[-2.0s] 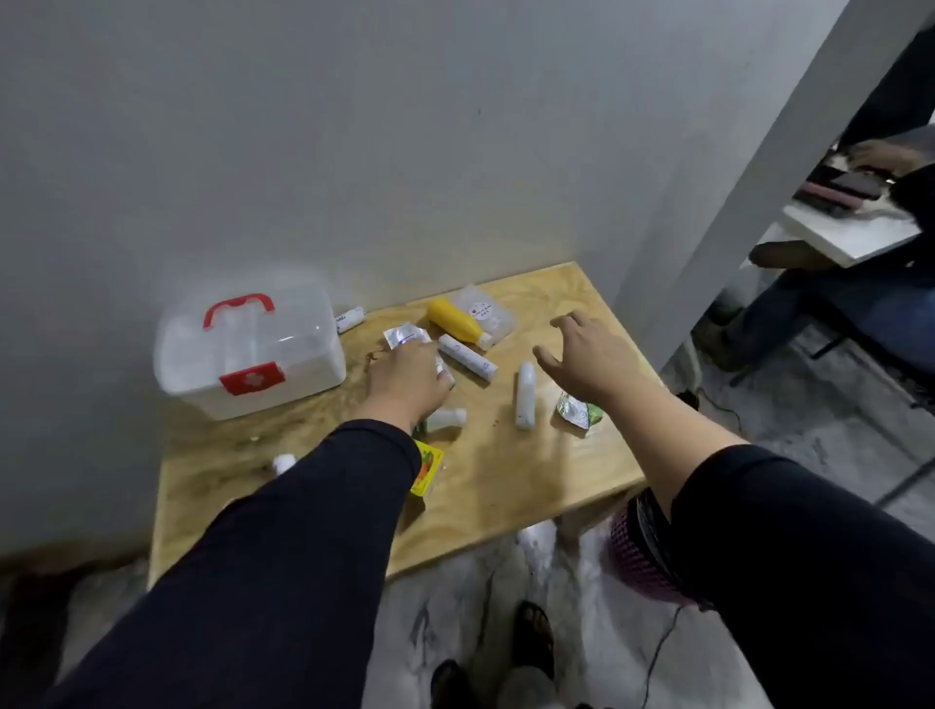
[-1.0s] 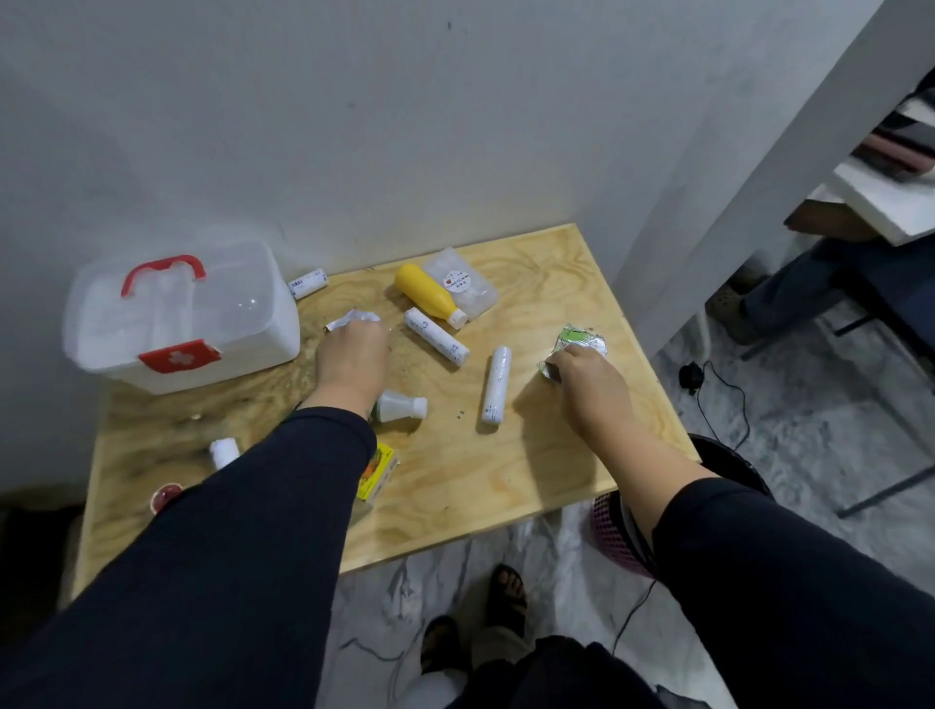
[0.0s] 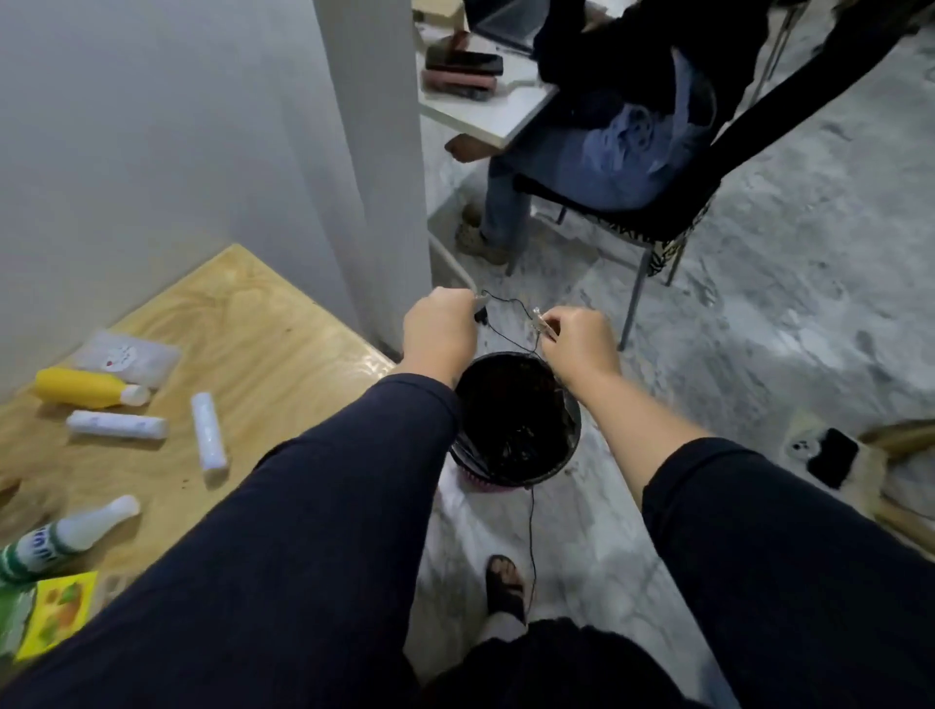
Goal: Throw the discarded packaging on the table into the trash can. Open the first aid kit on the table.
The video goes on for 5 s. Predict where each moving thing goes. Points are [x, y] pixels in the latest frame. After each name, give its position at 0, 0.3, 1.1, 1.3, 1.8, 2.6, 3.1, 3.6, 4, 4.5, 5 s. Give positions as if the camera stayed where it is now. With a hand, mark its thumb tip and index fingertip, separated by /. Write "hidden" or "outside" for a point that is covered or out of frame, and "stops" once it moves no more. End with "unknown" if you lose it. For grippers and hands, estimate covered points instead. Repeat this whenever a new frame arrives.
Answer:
silver and blue wrapper: [481, 303] [508, 325] hidden hidden hidden hidden hidden hidden hidden hidden hidden
green and silver wrapper: [544, 323] [537, 360] [521, 438] stops
left hand: [457, 306]/[466, 309] [492, 333]/[492, 337] [393, 346]/[391, 328] [257, 385]/[246, 362] outside outside outside outside outside outside outside
right hand: [547, 330]/[537, 327] [547, 351]/[543, 344] [454, 357]/[458, 328] [338, 391]/[344, 348] outside outside outside outside outside outside outside

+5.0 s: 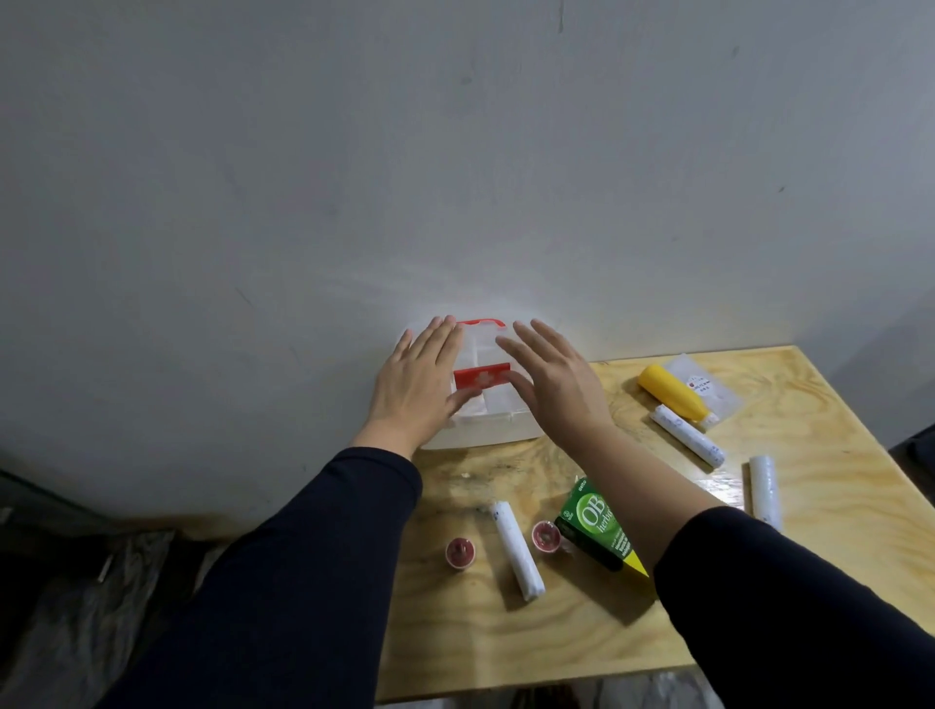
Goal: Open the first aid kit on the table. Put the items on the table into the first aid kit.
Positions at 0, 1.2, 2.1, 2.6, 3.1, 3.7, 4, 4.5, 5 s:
first aid kit with red handle: [482, 384] [489, 389] [488, 398] [463, 401] stops
green and yellow medicine box: [605, 531] [605, 531] [605, 531] [616, 535] [604, 420] [479, 413] [475, 413] [480, 418] [480, 418]
left hand: [483, 379]/[456, 314] [468, 331]/[438, 272] [466, 345]/[438, 279] [485, 457]/[438, 401] [477, 456]/[426, 403] [449, 449]/[404, 397] [448, 449]/[406, 397] [459, 440]/[418, 397] [624, 400]/[608, 370]
right hand: [509, 373]/[506, 342] [501, 454]/[493, 419] [528, 475]/[532, 423] [628, 580]/[656, 516] [625, 461]/[649, 396] [498, 413]/[495, 394] [486, 412]/[481, 396] [562, 398]/[552, 377] [758, 427]/[738, 406]

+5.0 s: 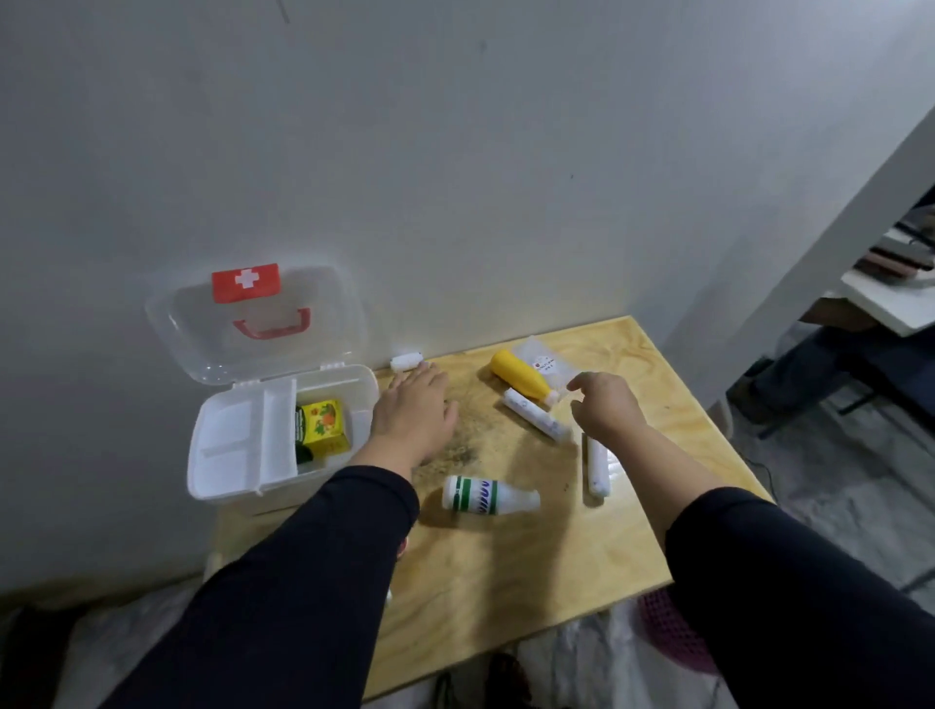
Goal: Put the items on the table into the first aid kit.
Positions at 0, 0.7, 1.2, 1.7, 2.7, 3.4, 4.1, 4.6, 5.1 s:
clear plastic packet: [546, 364] [546, 361] [493, 346] [332, 411] [312, 417] stops
white bottle with green label: [488, 497] [488, 497] [488, 497] [488, 497] [488, 497] [478, 496] [357, 353] [338, 405] [348, 395]
left hand: [454, 394]/[443, 365] [475, 392]/[465, 384] [425, 396]/[417, 378] [272, 482]/[227, 414] [272, 489]/[242, 432] [290, 469]/[264, 421] stops
right hand: [583, 400]/[570, 382] [558, 382]/[569, 362] [515, 376]/[520, 332] [364, 421]/[350, 375] [346, 404]/[335, 385] [498, 515]/[494, 473] [370, 329]/[372, 303] [358, 378]/[337, 363] [344, 378]/[343, 348]

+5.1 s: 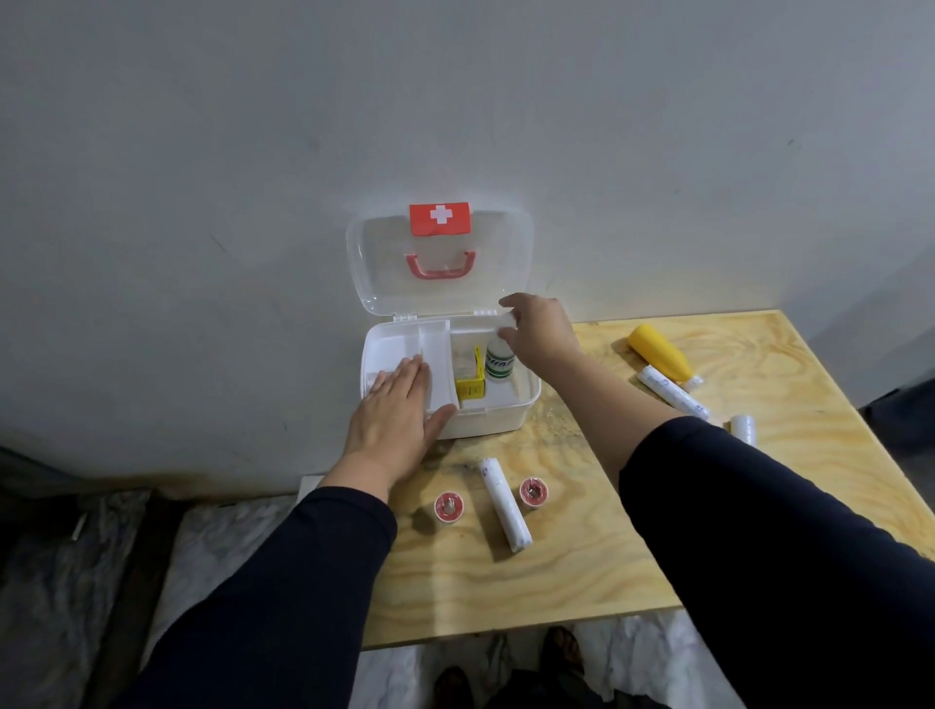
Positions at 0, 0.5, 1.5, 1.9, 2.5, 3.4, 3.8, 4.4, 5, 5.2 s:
yellow bottle with white cap: [662, 355] [662, 355] [655, 341] [630, 332] [502, 374] stops
wrapped white bandage roll: [673, 393] [673, 393] [673, 393] [673, 393] [676, 447] [679, 537] hidden hidden [455, 332] [444, 339]
wrapped white bandage roll: [742, 431] [742, 431] [742, 431] [742, 431] [742, 431] [742, 431] [745, 428] [712, 432] [474, 329] [464, 337]
left hand: [453, 399]/[424, 356] [540, 329]/[543, 325] [619, 375]/[614, 370] [534, 360]/[527, 328] [443, 399]/[402, 358] [442, 401]/[404, 362] [436, 401]/[404, 368] [437, 402]/[403, 365] [442, 401]/[403, 361] [443, 399]/[404, 357]
right hand: [506, 327]/[505, 297] [644, 362]/[638, 351] [687, 347]/[693, 333] [645, 295]/[645, 272] [507, 358]/[501, 336] [671, 552]/[654, 507] [745, 433]/[751, 417] [728, 443]/[711, 432] [469, 349]/[468, 299] [465, 357]/[457, 306]

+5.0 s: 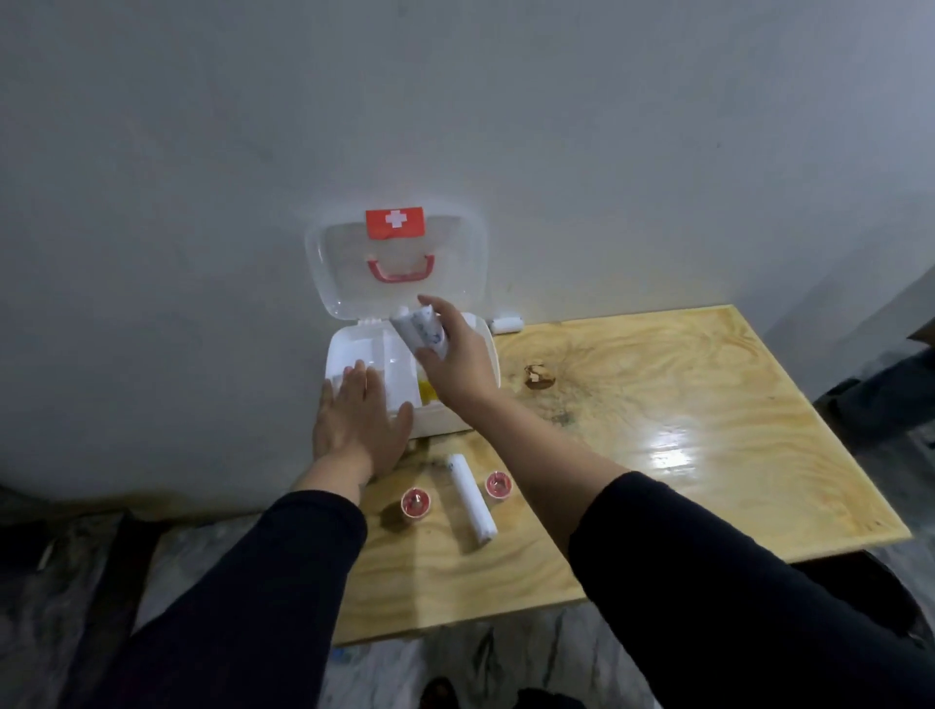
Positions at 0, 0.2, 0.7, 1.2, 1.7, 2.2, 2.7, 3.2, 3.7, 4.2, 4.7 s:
wrapped white bandage roll: [413, 330] [404, 338] [416, 365] [429, 391] stops
wrapped white bandage roll: [431, 327] [423, 336] [449, 361] [474, 385] stops
long white bandage roll: [472, 497] [472, 497] [472, 497] [472, 497] [490, 475] [513, 439] [534, 407] [553, 378] [440, 383] [381, 388] [397, 372]
small white gauze roll: [507, 325] [507, 325] [507, 325] [507, 325] [507, 325] [507, 325] [497, 333] [521, 337] [407, 334] [345, 394] [345, 394]
left hand: [404, 398]/[366, 363] [405, 396]/[367, 358] [402, 397]/[366, 361] [400, 397]/[367, 361] [401, 397]/[368, 361] [402, 394]/[372, 354] [408, 392]/[372, 355] [406, 391]/[371, 353] [393, 396]/[327, 344] [380, 401]/[333, 351] [389, 398]/[332, 342]
right hand: [425, 345]/[423, 298] [424, 355]/[415, 306] [427, 373]/[415, 339] [477, 435]/[466, 423] [473, 439]/[480, 417] [510, 340]/[499, 331] [500, 337]/[497, 323] [523, 341]/[514, 322] [391, 344]/[407, 325] [364, 350]/[379, 360] [385, 323]/[401, 319]

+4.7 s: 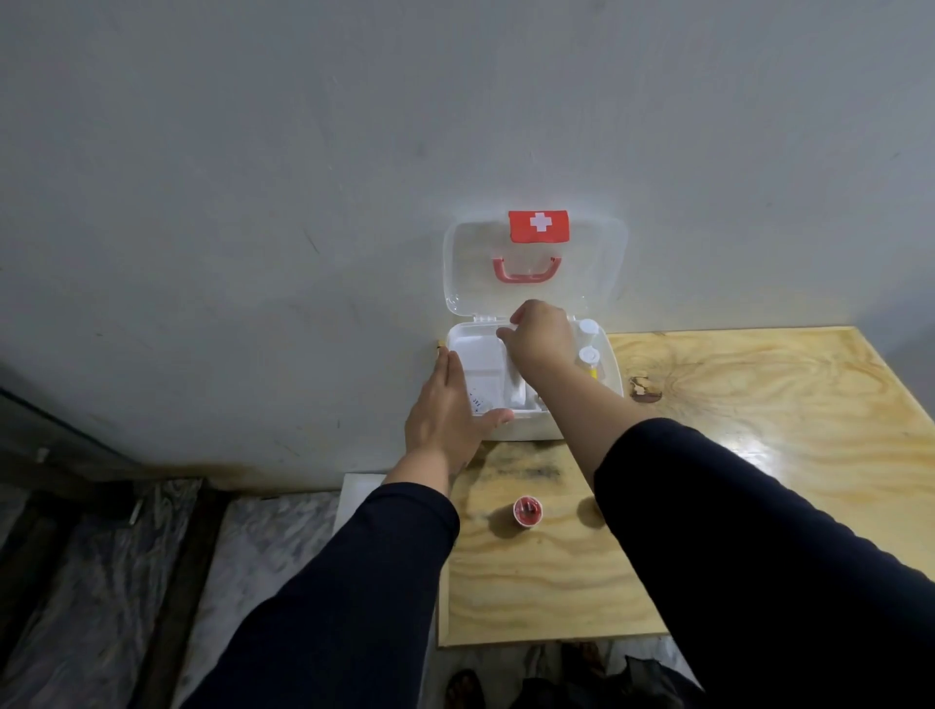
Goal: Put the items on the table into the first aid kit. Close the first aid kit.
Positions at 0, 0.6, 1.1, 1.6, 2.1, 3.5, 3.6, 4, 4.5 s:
first aid kit with red handle: [529, 357] [529, 357] [529, 357] [529, 357] [529, 357] [530, 358] [532, 363] [540, 377] [532, 376]
small red-lidded cup: [527, 510] [527, 510] [523, 514] [516, 400] hidden [471, 355] [471, 355] hidden hidden
small red-lidded cup: [609, 503] [609, 503] [544, 510] [533, 399] hidden [488, 339] [488, 339] hidden hidden
left hand: [510, 404]/[451, 342] [513, 407]/[448, 348] [513, 407]/[446, 349] [515, 403]/[445, 352] [514, 406]/[465, 355] [515, 404]/[457, 351] [496, 373]/[459, 354] [499, 354]/[471, 309] [526, 423]/[470, 338]
right hand: [506, 326]/[518, 322] [601, 465]/[604, 451] [525, 514]/[520, 490] [511, 402]/[509, 378] [486, 345]/[480, 334] [545, 238]/[533, 215] [555, 269]/[544, 239] [558, 393]/[541, 361] [558, 417]/[598, 352]

